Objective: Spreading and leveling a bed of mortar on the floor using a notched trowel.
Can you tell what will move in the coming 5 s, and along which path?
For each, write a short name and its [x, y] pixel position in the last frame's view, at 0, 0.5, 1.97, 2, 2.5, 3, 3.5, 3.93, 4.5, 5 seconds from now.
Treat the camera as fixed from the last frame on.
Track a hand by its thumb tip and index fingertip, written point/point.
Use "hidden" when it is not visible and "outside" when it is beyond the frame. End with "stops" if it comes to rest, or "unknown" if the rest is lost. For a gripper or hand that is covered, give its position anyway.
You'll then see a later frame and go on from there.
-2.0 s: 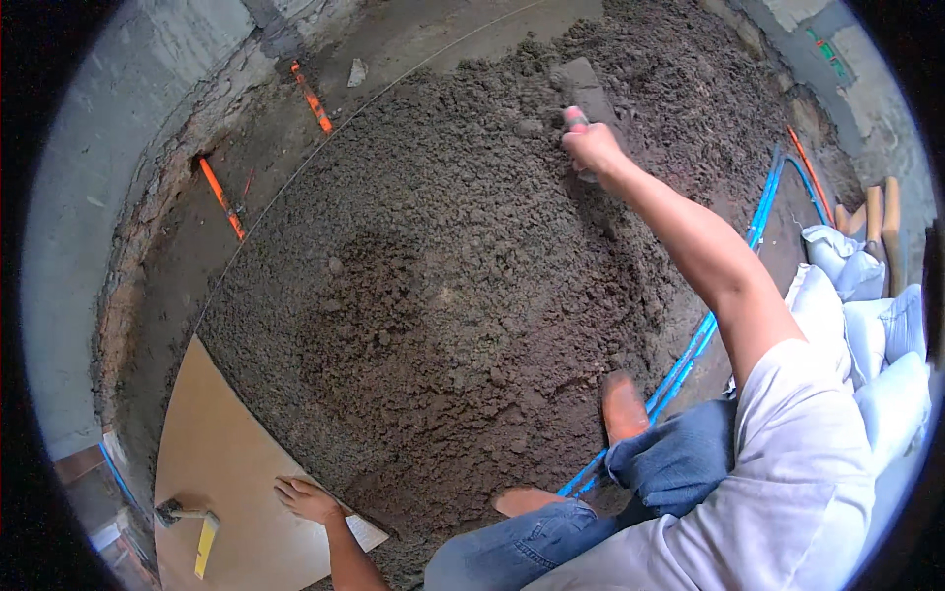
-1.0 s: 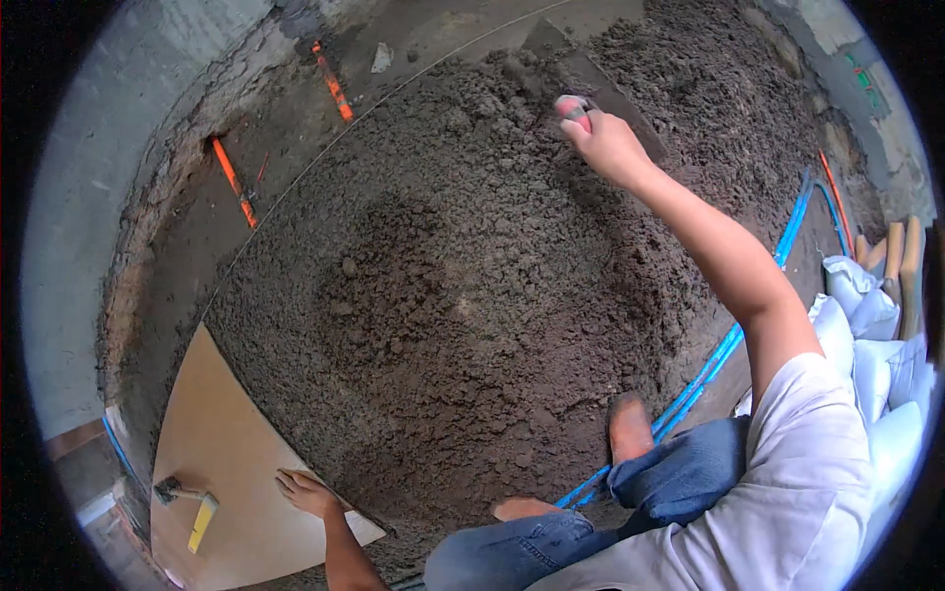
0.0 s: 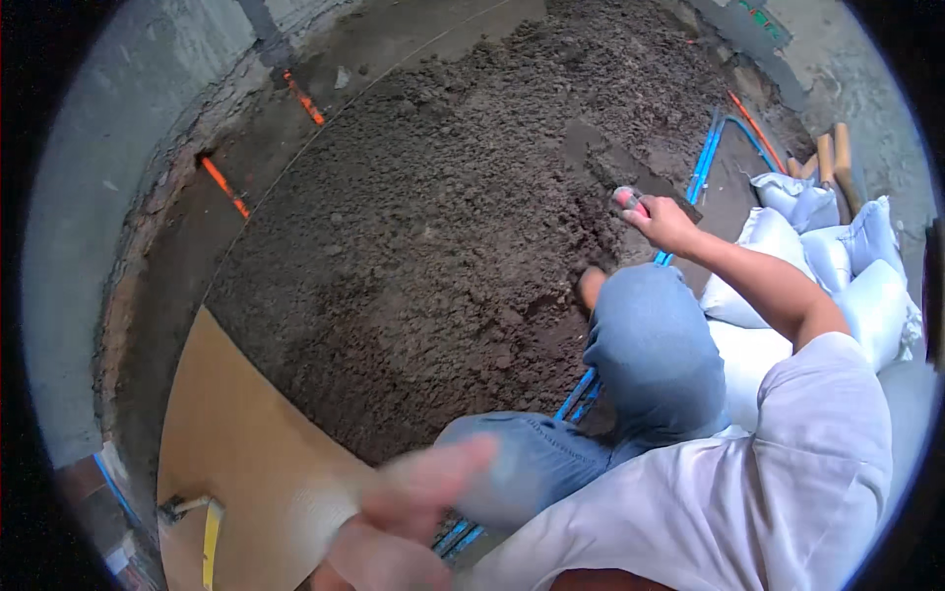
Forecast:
notched trowel with red handle: [629, 180] [590, 153] [538, 80] [525, 82] [540, 73] [475, 99] [505, 81] [455, 88] [458, 79] [447, 73]
left hand: outside [636, 536]/[643, 454] [412, 425]/[429, 420] [413, 433]/[430, 427] [467, 465]/[444, 443] [479, 492]/[446, 473] [476, 462]/[443, 447] [466, 444]/[442, 440] unknown
right hand: [627, 214]/[644, 220] [606, 189]/[614, 200] [534, 106]/[538, 110] [521, 109]/[526, 113] [540, 106]/[544, 99] [458, 125]/[464, 128] [503, 107]/[513, 113] [463, 110]/[477, 115] [460, 52]/[458, 60] [429, 59]/[430, 63]

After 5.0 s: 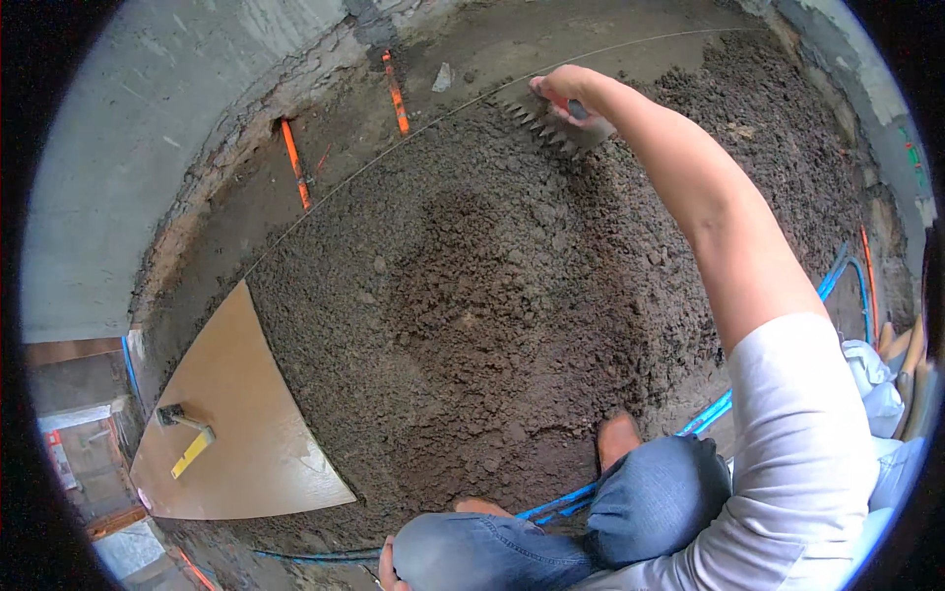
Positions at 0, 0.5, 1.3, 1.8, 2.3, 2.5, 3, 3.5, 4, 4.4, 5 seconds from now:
notched trowel with red handle: [555, 115] [581, 113] [562, 166] [615, 207] [698, 284] [646, 322] [664, 234] [799, 210] [770, 206] [754, 212] [605, 333]
right hand: [536, 91]/[536, 96] [592, 138]/[607, 144] [583, 192]/[600, 210] [640, 257]/[643, 245] [696, 335]/[703, 327] [662, 371]/[671, 362] [676, 279]/[679, 270] [785, 237]/[787, 234] [761, 245]/[762, 239] [748, 257]/[753, 251] [632, 382]/[635, 368]

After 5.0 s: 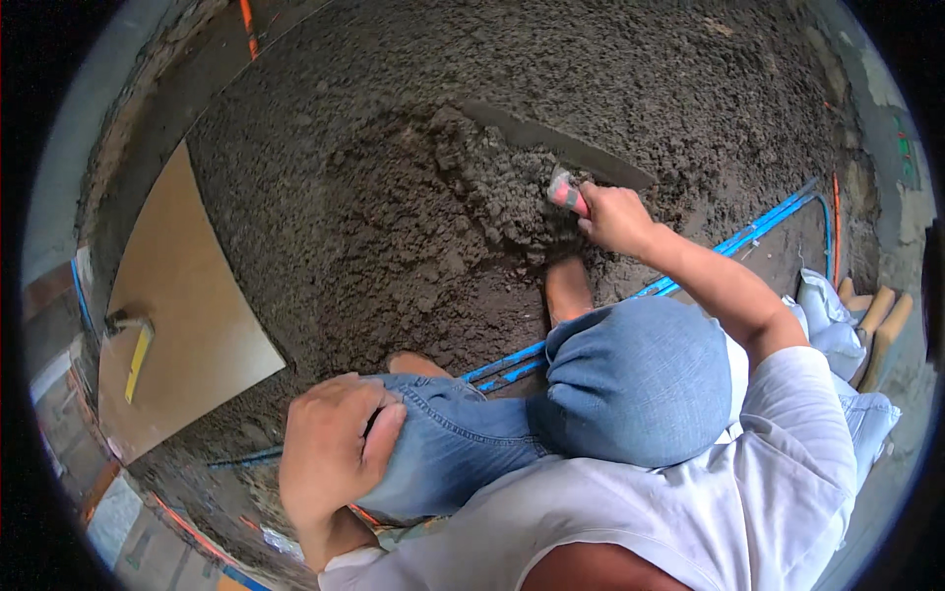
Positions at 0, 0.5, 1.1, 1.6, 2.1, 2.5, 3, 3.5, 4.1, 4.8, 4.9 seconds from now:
notched trowel with red handle: [558, 163] [518, 142] [466, 28] [428, 216] [385, 238] [318, 264] [320, 279] [309, 279] [280, 264] [300, 235] [329, 257]
left hand: [399, 410]/[386, 408] [397, 453]/[381, 445] [389, 471]/[374, 457] [390, 475]/[369, 459] [384, 512]/[369, 502] [369, 522]/[366, 507] [371, 532]/[366, 508] [374, 528]/[369, 506] stops
right hand: [586, 220]/[590, 205] [561, 186]/[565, 177] [511, 60]/[509, 51] [480, 218]/[479, 211] [435, 240]/[426, 229] [368, 265]/[358, 251] [364, 291]/[355, 276] [354, 299]/[347, 287] [316, 285]/[328, 268] [344, 266]/[354, 249] [373, 282]/[374, 265]

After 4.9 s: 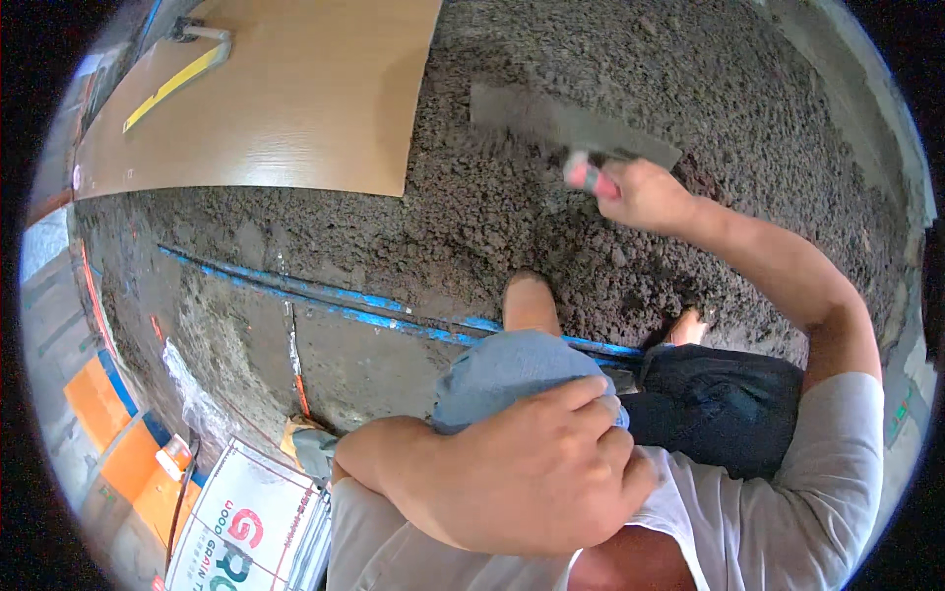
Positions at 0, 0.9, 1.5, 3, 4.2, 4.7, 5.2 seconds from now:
notched trowel with red handle: [573, 139] [562, 223] [700, 200] [818, 189] [792, 188] [799, 160] [827, 119]
left hand: [597, 497]/[611, 467] [614, 461]/[624, 447] [594, 435]/[615, 423] [682, 385]/[683, 379] [674, 354]/[676, 352] [470, 286]/[472, 283] [386, 281]/[396, 277]
right hand: [604, 200]/[610, 186] [592, 289]/[592, 268] [701, 255]/[709, 244] [794, 207]/[794, 210] [767, 208]/[767, 208] [790, 200]/[793, 204] [818, 130]/[811, 139]

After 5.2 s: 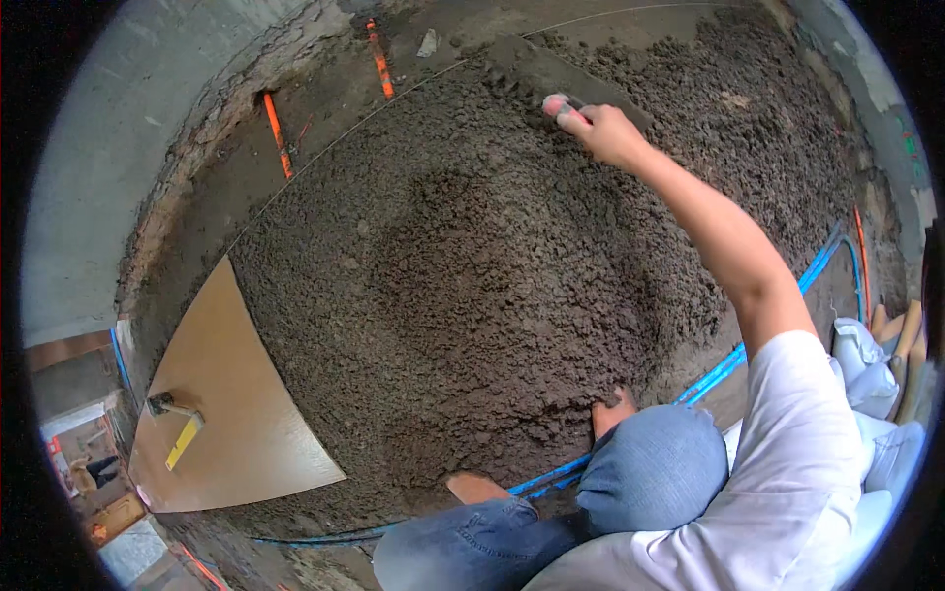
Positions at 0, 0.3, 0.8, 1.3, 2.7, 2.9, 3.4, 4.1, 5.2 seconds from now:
notched trowel with red handle: [561, 89] [577, 63] [614, 56] [523, 107] [388, 300] [387, 221] [491, 152] [394, 364] [299, 271]
left hand: [378, 521]/[384, 515] [384, 507]/[392, 500] [335, 445]/[308, 429] [328, 452]/[307, 429] [329, 447]/[310, 417] [315, 442]/[297, 420] [293, 418]/[277, 414] stops
right hand: [559, 121]/[577, 125] [570, 81]/[589, 97] [606, 66]/[625, 97] [517, 150]/[535, 152] [414, 336]/[434, 321] [397, 264]/[420, 252] [473, 191]/[496, 185] [437, 401]/[452, 382] [308, 309]/[314, 297]

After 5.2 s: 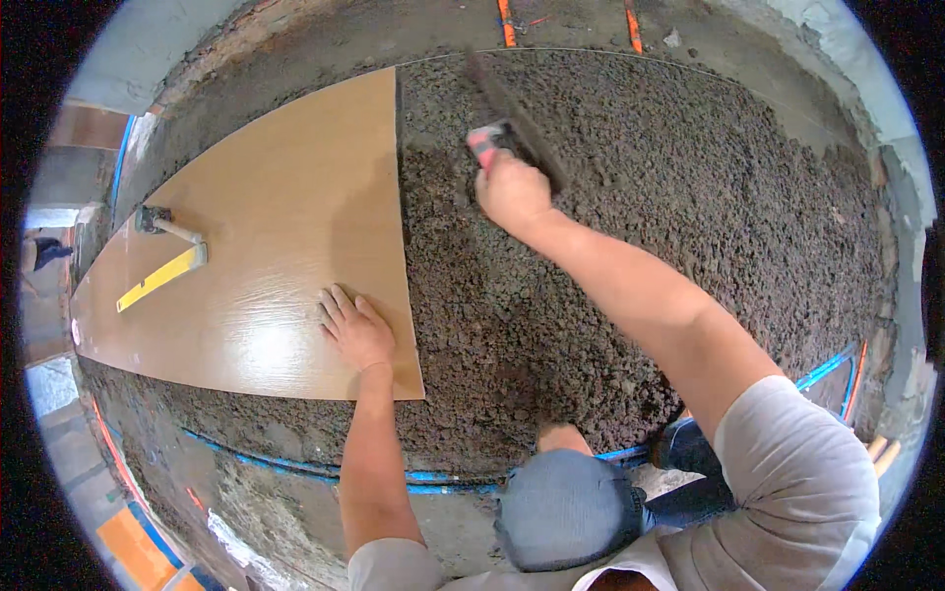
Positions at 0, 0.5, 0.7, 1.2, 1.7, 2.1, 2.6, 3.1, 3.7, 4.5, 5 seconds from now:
notched trowel with red handle: [505, 127] [527, 142] [500, 177] [499, 158] [488, 78] [484, 108] [455, 121] [492, 127] [480, 134] [418, 95] [451, 314]
right hand: [488, 171]/[496, 164] [512, 193]/[526, 187] [508, 238]/[522, 226] [544, 193]/[557, 198] [493, 94]/[515, 117] [462, 122]/[465, 137] [437, 143]/[440, 161] [495, 148]/[495, 175] [518, 141]/[530, 147] [440, 80]/[432, 93] [475, 314]/[477, 337]

